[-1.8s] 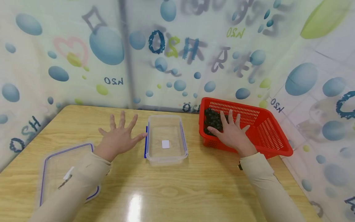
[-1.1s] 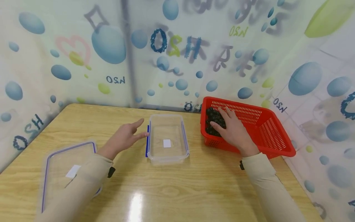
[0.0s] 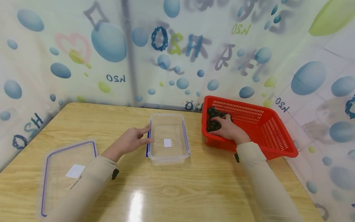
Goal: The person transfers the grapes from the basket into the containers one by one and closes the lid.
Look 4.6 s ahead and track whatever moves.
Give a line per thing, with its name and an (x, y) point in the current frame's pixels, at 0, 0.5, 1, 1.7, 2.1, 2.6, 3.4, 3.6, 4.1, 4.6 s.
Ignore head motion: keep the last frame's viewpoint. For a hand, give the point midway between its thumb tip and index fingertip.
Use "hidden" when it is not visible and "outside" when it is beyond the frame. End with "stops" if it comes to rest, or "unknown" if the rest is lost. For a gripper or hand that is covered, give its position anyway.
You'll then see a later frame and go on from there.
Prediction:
bunch of dark grapes: (215, 122) (215, 120) (218, 117) (183, 102) (172, 115) (163, 128) (165, 130) (163, 129) stops
right hand: (207, 127) (208, 129) (216, 113) (180, 96) (168, 108) (161, 120) (159, 129) (158, 126) (159, 125) (200, 102)

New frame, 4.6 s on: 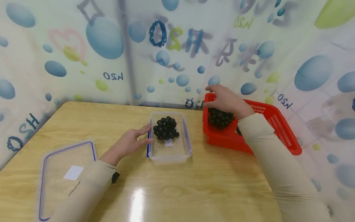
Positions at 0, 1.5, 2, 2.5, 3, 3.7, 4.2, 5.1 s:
bunch of dark grapes: (220, 118) (219, 114) (222, 101) (189, 112) (170, 130) (168, 137) (168, 141) (167, 141)
right hand: (201, 100) (214, 112) (218, 98) (187, 110) (166, 129) (163, 137) (162, 141) (165, 139)

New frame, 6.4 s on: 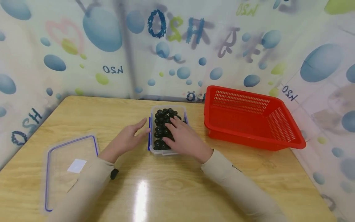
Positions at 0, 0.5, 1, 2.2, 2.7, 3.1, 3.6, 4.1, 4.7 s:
clear plastic lid with blue seal: (74, 168) (74, 168) (79, 170) (170, 120) (170, 104) (171, 122) (170, 126) stops
right hand: (160, 131) (109, 156) (105, 159) (187, 114) (193, 100) (186, 115) (183, 122) (182, 123) (186, 125)

